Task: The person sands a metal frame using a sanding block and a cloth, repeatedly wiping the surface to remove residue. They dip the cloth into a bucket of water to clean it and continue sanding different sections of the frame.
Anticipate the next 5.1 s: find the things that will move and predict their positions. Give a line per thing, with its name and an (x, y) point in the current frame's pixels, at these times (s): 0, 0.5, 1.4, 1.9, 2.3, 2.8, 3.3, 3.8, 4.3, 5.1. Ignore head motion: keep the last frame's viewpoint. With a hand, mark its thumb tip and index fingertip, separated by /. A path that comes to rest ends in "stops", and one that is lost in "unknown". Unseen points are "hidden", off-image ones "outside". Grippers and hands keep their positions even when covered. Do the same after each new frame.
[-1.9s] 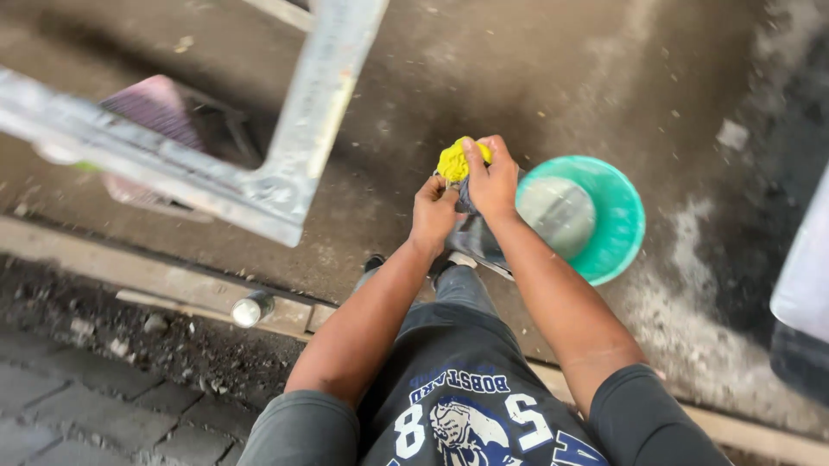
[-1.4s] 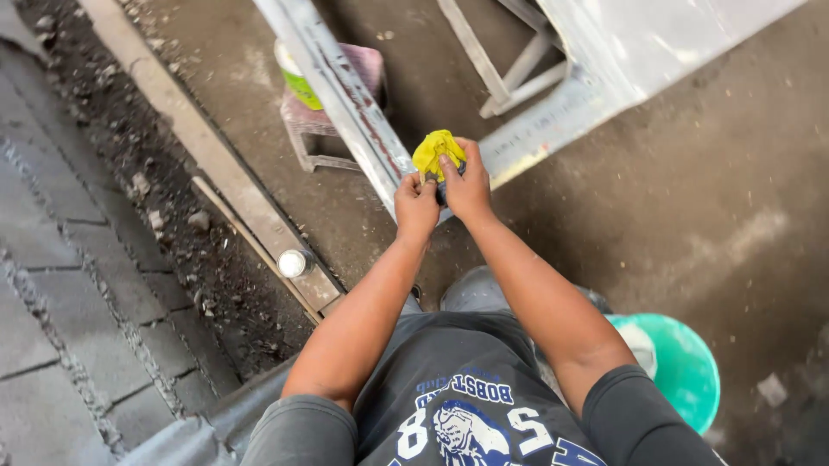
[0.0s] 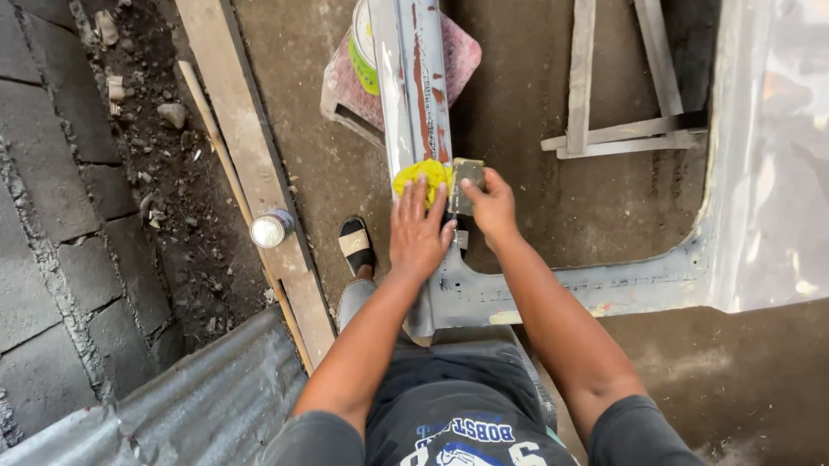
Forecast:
yellow and gray cloth: (422, 180) (417, 75) (416, 162) (392, 137) (391, 120) stops
sanding block: (466, 185) (457, 159) (447, 150) (423, 97) (427, 142) (434, 170) (434, 180) (429, 170) (431, 148) (427, 116)
left hand: (448, 221)/(437, 182) (438, 114)/(429, 77) (429, 176)/(410, 165) (405, 151)/(381, 139) (400, 127)/(374, 115) stops
right hand: (464, 183)/(464, 173) (456, 158)/(461, 145) (446, 156)/(454, 124) (419, 99)/(423, 63) (426, 146)/(422, 130) (433, 168)/(429, 159) (435, 190)/(434, 166) (432, 187)/(427, 163) (433, 172)/(428, 144) (438, 143)/(429, 115)

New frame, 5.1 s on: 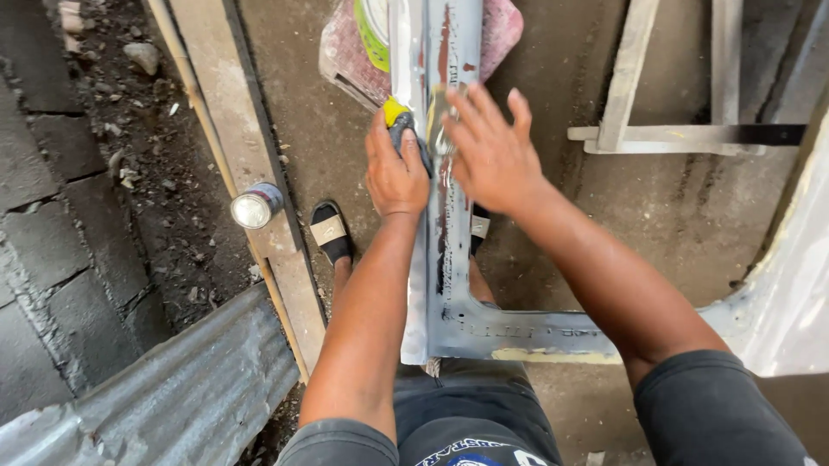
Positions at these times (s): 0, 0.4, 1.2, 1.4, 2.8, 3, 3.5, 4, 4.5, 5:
sanding block: (443, 119) (440, 208) (443, 147) (440, 94) (449, 194) (453, 88) (477, 75) (473, 112) (474, 149) (471, 181)
right hand: (453, 156)/(445, 118) (445, 238)/(445, 205) (442, 174)/(437, 142) (439, 127)/(433, 86) (456, 218)/(449, 188) (451, 127)/(449, 92) (475, 110)/(474, 75) (470, 136)/(469, 100) (470, 178)/(469, 144) (471, 206)/(467, 173)

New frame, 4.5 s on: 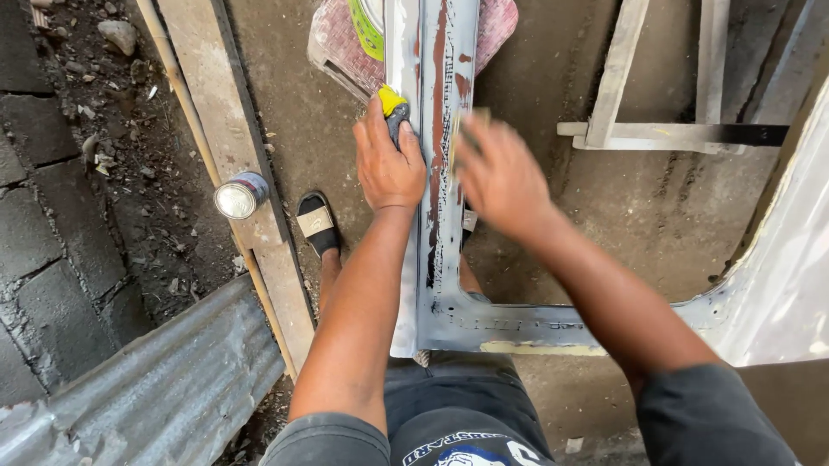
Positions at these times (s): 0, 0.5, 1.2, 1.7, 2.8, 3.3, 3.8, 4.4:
sanding block: (465, 145) (462, 177) (464, 111) (454, 212) (450, 198) (451, 186) (458, 124) (447, 133)
right hand: (461, 174)/(460, 139) (461, 202)/(458, 169) (461, 143)/(459, 108) (456, 237)/(451, 211) (453, 229)/(447, 197) (449, 218)/(446, 185) (456, 159)/(450, 124) (448, 164)/(446, 129)

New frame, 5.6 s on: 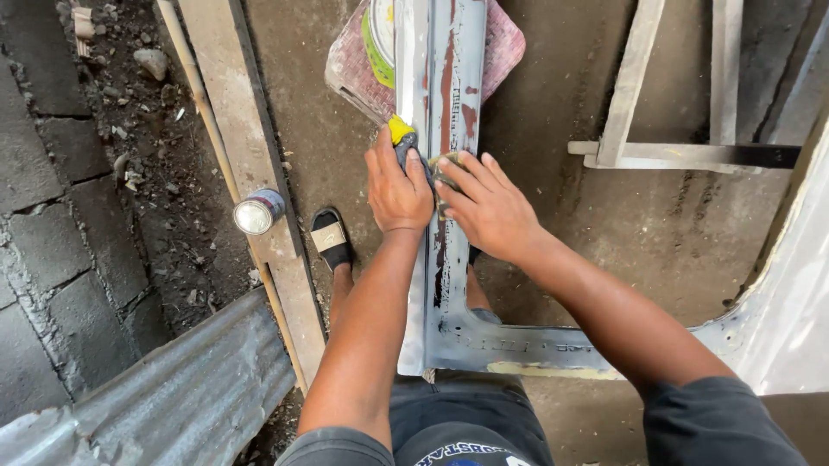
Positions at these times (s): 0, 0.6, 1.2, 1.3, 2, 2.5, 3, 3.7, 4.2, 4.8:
sanding block: (446, 181) (447, 182) (446, 186) (448, 135) (465, 47) (474, 49) (474, 109) (465, 45) (449, 83) (445, 112)
right hand: (451, 209)/(440, 178) (448, 211)/(440, 180) (451, 217)/(441, 188) (451, 166)/(445, 136) (467, 72)/(467, 39) (474, 79)/(470, 44) (473, 132)/(470, 104) (462, 68)/(462, 35) (447, 116)/(441, 80) (444, 143)/(442, 115)

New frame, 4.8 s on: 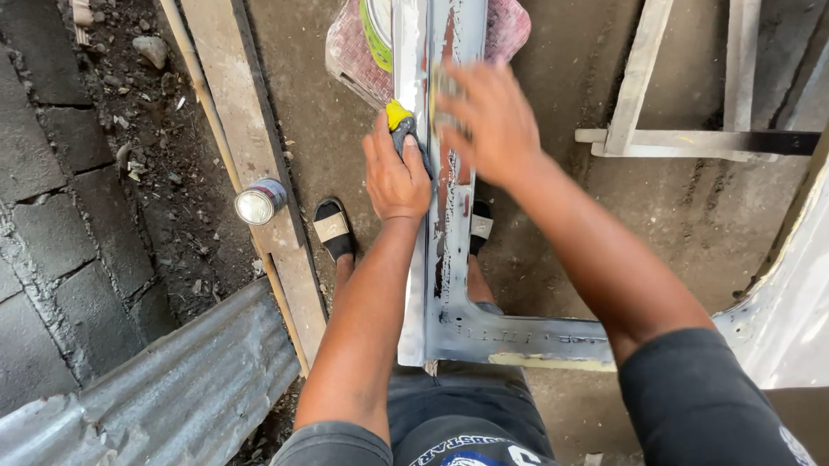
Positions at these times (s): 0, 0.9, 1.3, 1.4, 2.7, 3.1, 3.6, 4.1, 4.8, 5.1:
yellow and gray cloth: (400, 123) (424, 189) (453, 27) (456, 4) (447, 230) (441, 55) (422, 232) (392, 118) stops
sanding block: (444, 98) (466, 188) (483, 180) (488, 184) (504, 173) (516, 179) (488, 182) (446, 199) (443, 107) (444, 190)
left hand: (409, 139)/(380, 110) (434, 225)/(434, 193) (475, 85)/(486, 28) (488, 47)/outside (469, 266)/(464, 225) (474, 94)/(469, 36) (448, 257)/(434, 221) (398, 122)/(390, 128) stops
right hand: (444, 131)/(441, 101) (454, 211)/(460, 178) (475, 197)/(517, 156) (482, 197)/(526, 156) (505, 180)/(507, 160) (520, 185)/(519, 163) (485, 177)/(491, 164) (442, 198)/(451, 170) (439, 106)/(450, 77) (438, 186)/(444, 157)

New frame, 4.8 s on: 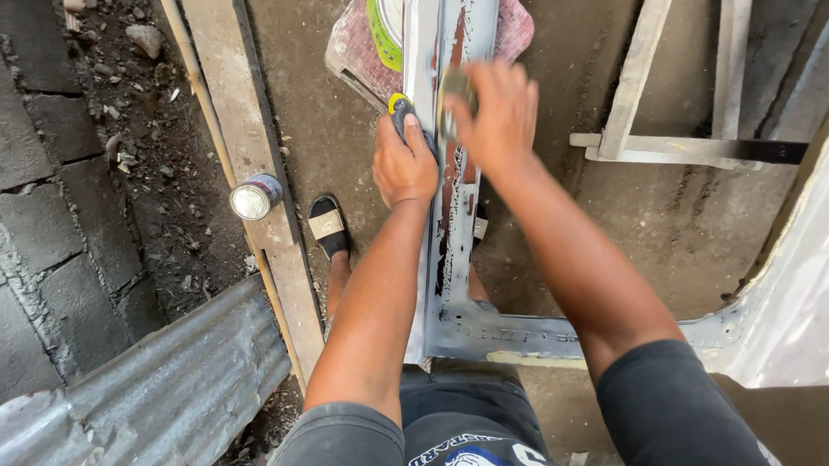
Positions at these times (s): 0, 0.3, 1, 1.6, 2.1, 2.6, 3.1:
sanding block: (453, 104) (452, 186) (450, 154) (449, 133) (452, 161) stops
right hand: (449, 102)/(462, 73) (446, 181)/(453, 152) (444, 160)/(451, 131) (446, 136)/(453, 106) (444, 164)/(449, 133) (447, 157)/(456, 125) (445, 164)/(453, 130)

